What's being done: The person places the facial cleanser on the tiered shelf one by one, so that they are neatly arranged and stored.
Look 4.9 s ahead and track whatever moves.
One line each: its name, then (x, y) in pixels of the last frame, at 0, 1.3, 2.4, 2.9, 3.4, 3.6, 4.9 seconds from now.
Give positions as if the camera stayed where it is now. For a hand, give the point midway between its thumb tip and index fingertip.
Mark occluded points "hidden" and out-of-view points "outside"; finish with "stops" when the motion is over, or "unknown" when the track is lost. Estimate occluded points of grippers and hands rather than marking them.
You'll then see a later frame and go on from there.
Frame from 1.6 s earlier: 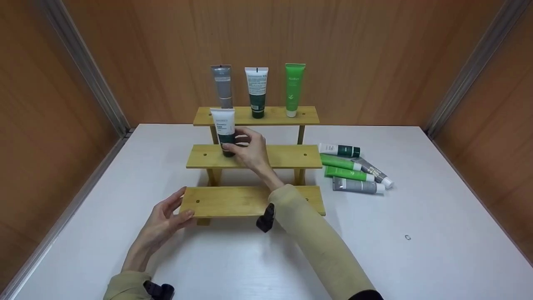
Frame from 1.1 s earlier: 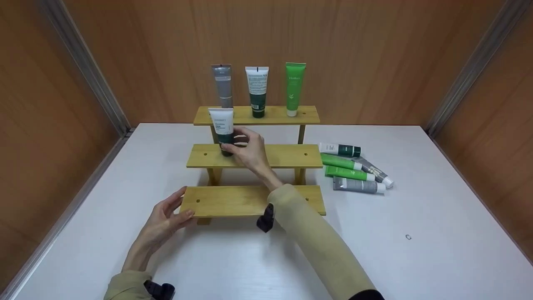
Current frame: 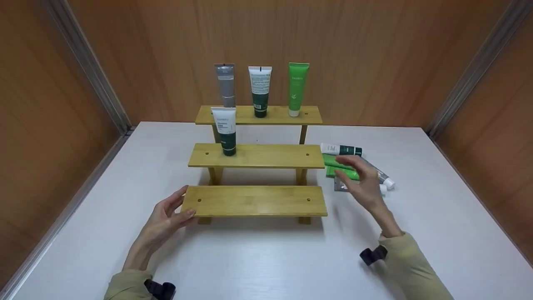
gray cleanser tube: (345, 185) (360, 192) (359, 195) (352, 181) (345, 165) (342, 159) (284, 133)
right hand: (331, 166) (364, 194) (362, 200) (352, 188) (340, 173) (335, 167) (275, 140)

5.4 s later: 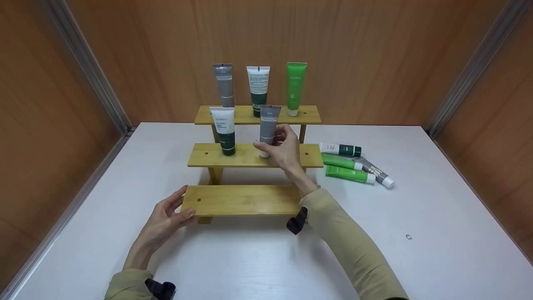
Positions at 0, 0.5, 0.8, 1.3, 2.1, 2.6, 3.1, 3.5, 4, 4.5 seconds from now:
right hand: (260, 137) (255, 136) (254, 137) (254, 137) (301, 147) (352, 169) (354, 183) (355, 187) (357, 185) (360, 183)

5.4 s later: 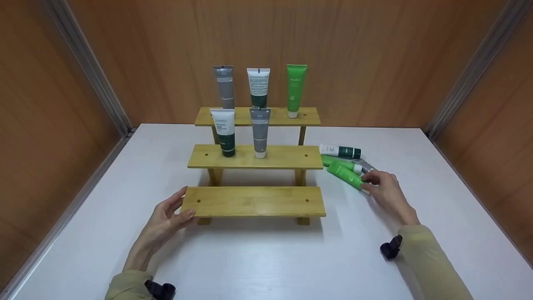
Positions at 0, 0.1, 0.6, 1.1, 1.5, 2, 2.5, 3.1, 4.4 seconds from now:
bright green cleanser tube: (348, 177) (348, 177) (348, 178) (348, 177) (348, 167) (347, 157) (340, 149) (330, 137) (302, 132)
right hand: (357, 183) (356, 183) (353, 182) (354, 183) (353, 175) (346, 166) (335, 158) (322, 148) (296, 140)

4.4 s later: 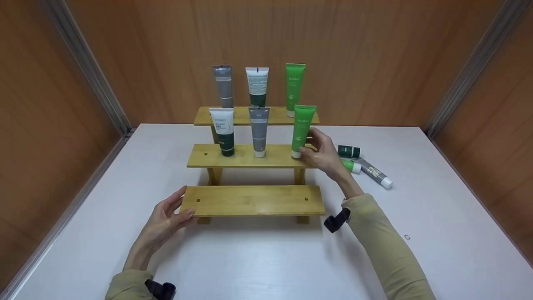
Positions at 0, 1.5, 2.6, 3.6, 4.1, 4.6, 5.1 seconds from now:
bright green cleanser tube: (349, 166) (349, 166) (349, 166) (335, 166) (334, 175) stops
right hand: (294, 139) (298, 137) (343, 168) (343, 172) (341, 176) stops

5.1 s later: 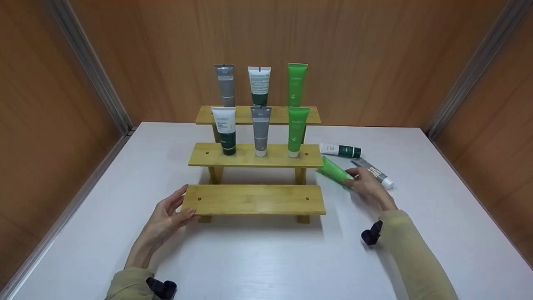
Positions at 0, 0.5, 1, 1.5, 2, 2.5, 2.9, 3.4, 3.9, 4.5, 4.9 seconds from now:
bright green cleanser tube: (337, 172) (339, 170) (341, 164) (347, 160) (335, 160) (309, 165) (288, 168) (266, 169) (244, 173) (227, 177) (223, 178)
right hand: (340, 177) (342, 176) (343, 172) (345, 169) (332, 169) (304, 174) (283, 175) (260, 176) (239, 179) (225, 183) (220, 184)

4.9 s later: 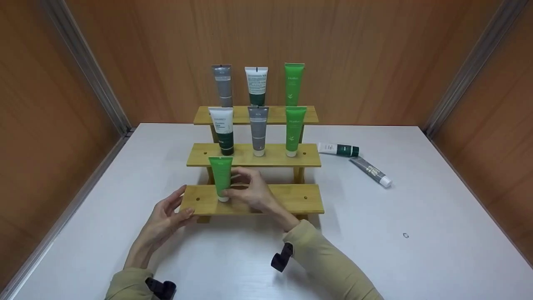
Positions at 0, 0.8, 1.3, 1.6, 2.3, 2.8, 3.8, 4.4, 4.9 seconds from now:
gray cleanser tube: (371, 172) (371, 172) (371, 172) (371, 172) (371, 172) (371, 172) (367, 174) (363, 180) (364, 180)
right hand: (219, 184) (217, 183) (221, 183) (249, 180) (356, 168) (361, 173) (366, 179) stops

